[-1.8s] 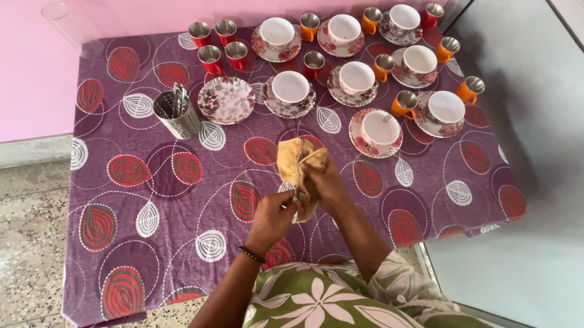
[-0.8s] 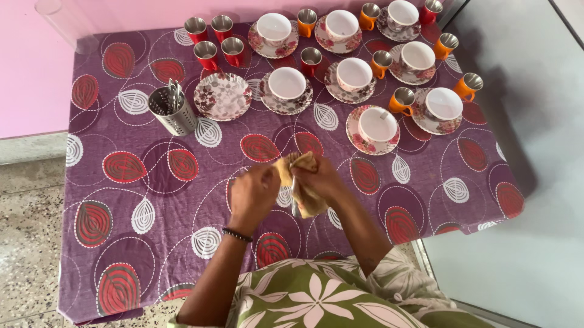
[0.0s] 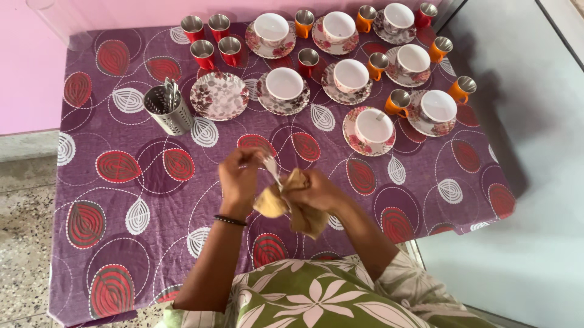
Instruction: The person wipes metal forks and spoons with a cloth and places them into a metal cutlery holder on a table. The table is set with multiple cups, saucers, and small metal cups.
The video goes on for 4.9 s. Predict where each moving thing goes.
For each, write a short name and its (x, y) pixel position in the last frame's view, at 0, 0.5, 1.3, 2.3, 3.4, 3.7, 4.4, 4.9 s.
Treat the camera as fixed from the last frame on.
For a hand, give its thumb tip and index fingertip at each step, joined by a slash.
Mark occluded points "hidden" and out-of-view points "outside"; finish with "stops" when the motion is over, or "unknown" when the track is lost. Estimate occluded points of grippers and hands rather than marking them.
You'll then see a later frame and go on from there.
yellow cloth: (294, 204) (314, 160) (285, 192) (291, 172) (284, 178) (301, 161) (296, 217) (311, 155)
metal fork: (277, 180) (298, 158) (287, 151) (297, 163) (294, 155) (287, 175) (269, 161) (269, 176)
left hand: (259, 157)/(261, 153) (276, 186)/(274, 183) (269, 179)/(272, 183) (280, 192)/(277, 197) (274, 190)/(274, 196) (274, 197)/(271, 207) (266, 170)/(260, 163) (254, 182)/(256, 185)
right hand: (286, 198)/(285, 188) (324, 142)/(326, 137) (285, 179)/(278, 164) (303, 158)/(300, 154) (291, 164)/(288, 157) (313, 142)/(308, 138) (274, 194)/(273, 183) (314, 142)/(315, 126)

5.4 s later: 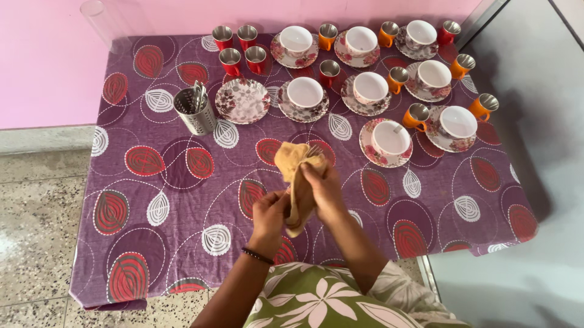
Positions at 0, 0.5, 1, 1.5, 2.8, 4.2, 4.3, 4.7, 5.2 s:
yellow cloth: (297, 179) (307, 171) (318, 164) (301, 196) (316, 213) (290, 173) (296, 175) (313, 159) (315, 163)
metal fork: (301, 169) (295, 184) (289, 171) hidden (289, 176) (315, 147) (316, 145) (295, 176) (302, 174)
left hand: (288, 190)/(293, 194) (290, 193)/(294, 197) (280, 187)/(283, 191) (282, 175)/(271, 166) (274, 160)/(270, 161) (284, 185)/(290, 178) (288, 183)/(289, 181) (292, 183)/(289, 178) (294, 182)/(290, 186)
right hand: (303, 165)/(305, 160) (311, 158)/(311, 151) (337, 144)/(319, 145) (295, 178)/(291, 172) (307, 194)/(302, 187) (298, 163)/(296, 160) (303, 162)/(300, 159) (326, 137)/(323, 132) (327, 144)/(324, 138)

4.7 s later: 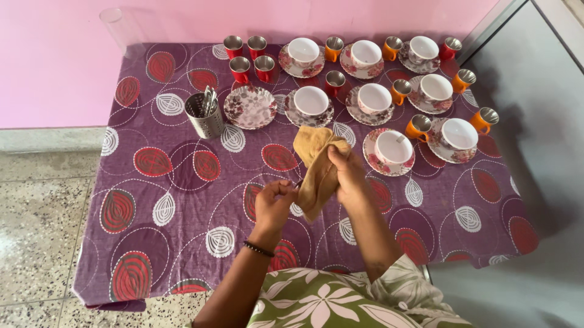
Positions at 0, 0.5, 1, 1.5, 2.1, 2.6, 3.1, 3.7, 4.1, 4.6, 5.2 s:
yellow cloth: (318, 169) (319, 172) (301, 204) (315, 236) (322, 186) (311, 185) (302, 216) (305, 199) (302, 213) stops
metal fork: (299, 185) (306, 183) (316, 155) (296, 179) (293, 188) (292, 191) (283, 185) (282, 184) (301, 183) (294, 178) (384, 118)
left hand: (295, 191)/(293, 186) (298, 190)/(294, 194) (291, 189)/(294, 190) (298, 188)/(294, 185) (291, 192)/(287, 191) (293, 196)/(287, 189) (279, 194)/(274, 188) (277, 193)/(278, 193) (293, 195)/(284, 196) (293, 183)/(293, 183) (369, 114)/(365, 111)
right hand: (331, 147)/(328, 143) (331, 154)/(328, 149) (305, 183)/(301, 172) (296, 210)/(292, 197) (329, 166)/(328, 163) (318, 172)/(320, 165) (296, 198)/(313, 176) (290, 193)/(282, 187) (299, 192)/(291, 191) (309, 195)/(307, 194) (397, 131)/(400, 125)

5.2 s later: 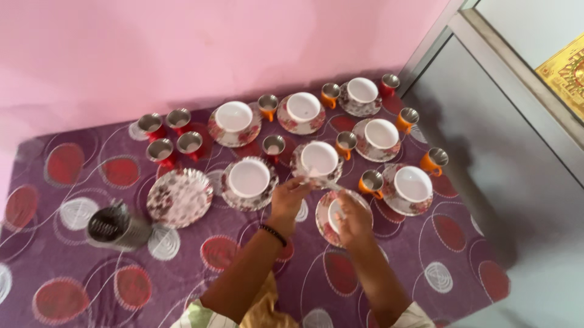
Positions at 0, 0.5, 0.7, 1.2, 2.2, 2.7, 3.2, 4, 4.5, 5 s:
metal fork: (328, 185) (388, 92) (386, 92) (369, 92) (367, 94) (372, 102) stops
left hand: (311, 186)/(307, 180) (324, 125)/(325, 103) (331, 125)/(329, 101) (337, 123)/(333, 102) (340, 120)/(334, 104) (346, 123)/(337, 93) (348, 132)/(337, 89) (316, 178)/(302, 121) (269, 274)/(241, 217) (223, 291)/(186, 247)
right hand: (345, 198)/(346, 189) (402, 95)/(405, 102) (399, 91)/(402, 97) (379, 90)/(382, 95) (376, 93)/(390, 94) (359, 92)/(382, 76) (345, 105)/(369, 85) (323, 149)/(351, 117) (274, 230)/(301, 189) (213, 280)/(235, 230)

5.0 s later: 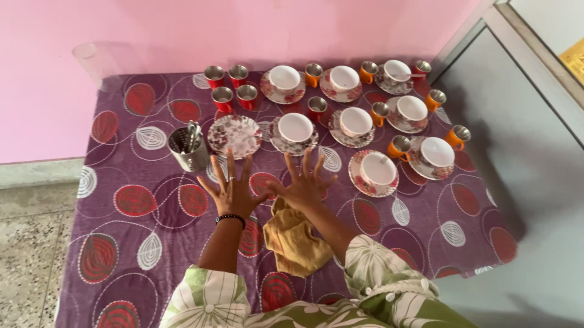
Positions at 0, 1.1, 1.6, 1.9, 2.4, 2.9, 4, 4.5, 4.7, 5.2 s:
yellow cloth: (294, 241) (294, 241) (294, 241) (294, 241) (294, 241) (294, 241) (290, 236) (288, 234) (296, 210) (310, 222)
metal spoon: hidden (205, 142) (204, 143) (204, 140) (205, 132) (227, 129) (260, 185) (278, 194) (298, 195) (296, 216)
left hand: (273, 196)/(249, 157) (211, 165)/(175, 132) (211, 165)/(177, 131) (212, 162)/(183, 127) (217, 144)/(204, 123) (238, 133)/(228, 125) (258, 172)/(256, 175) (258, 191)/(261, 195) (284, 209)/(274, 197) (291, 241)/(293, 236)
right hand: (267, 186)/(286, 153) (210, 142)/(214, 140) (209, 141)/(215, 143) (211, 137)/(216, 140) (208, 114)/(215, 118) (230, 120)/(240, 124) (271, 246)/(285, 210) (307, 205)/(301, 197) (302, 192)/(316, 179) (303, 206)/(309, 193)

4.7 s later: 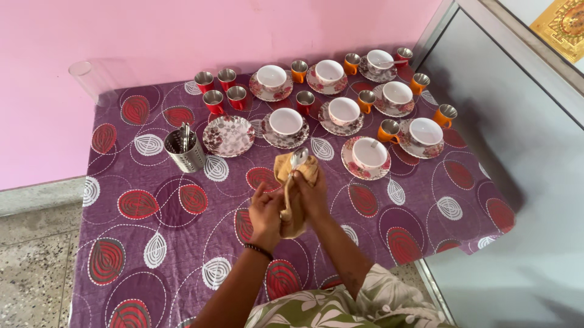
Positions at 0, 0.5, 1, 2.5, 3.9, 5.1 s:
yellow cloth: (292, 191) (306, 201) (312, 203) (321, 190) (309, 208) (317, 193)
metal spoon: (293, 178) (292, 197) (301, 211) (307, 217) (302, 210) (305, 217)
left hand: (280, 192)/(270, 182) (290, 221)/(291, 216) (300, 231)/(301, 224) (305, 235)/(302, 232) (300, 226)/(299, 224) (303, 231)/(302, 230)
right hand: (296, 173)/(309, 160) (298, 186)/(303, 173) (305, 193)/(312, 170) (313, 184)/(318, 167) (307, 188)/(307, 183) (312, 180)/(317, 172)

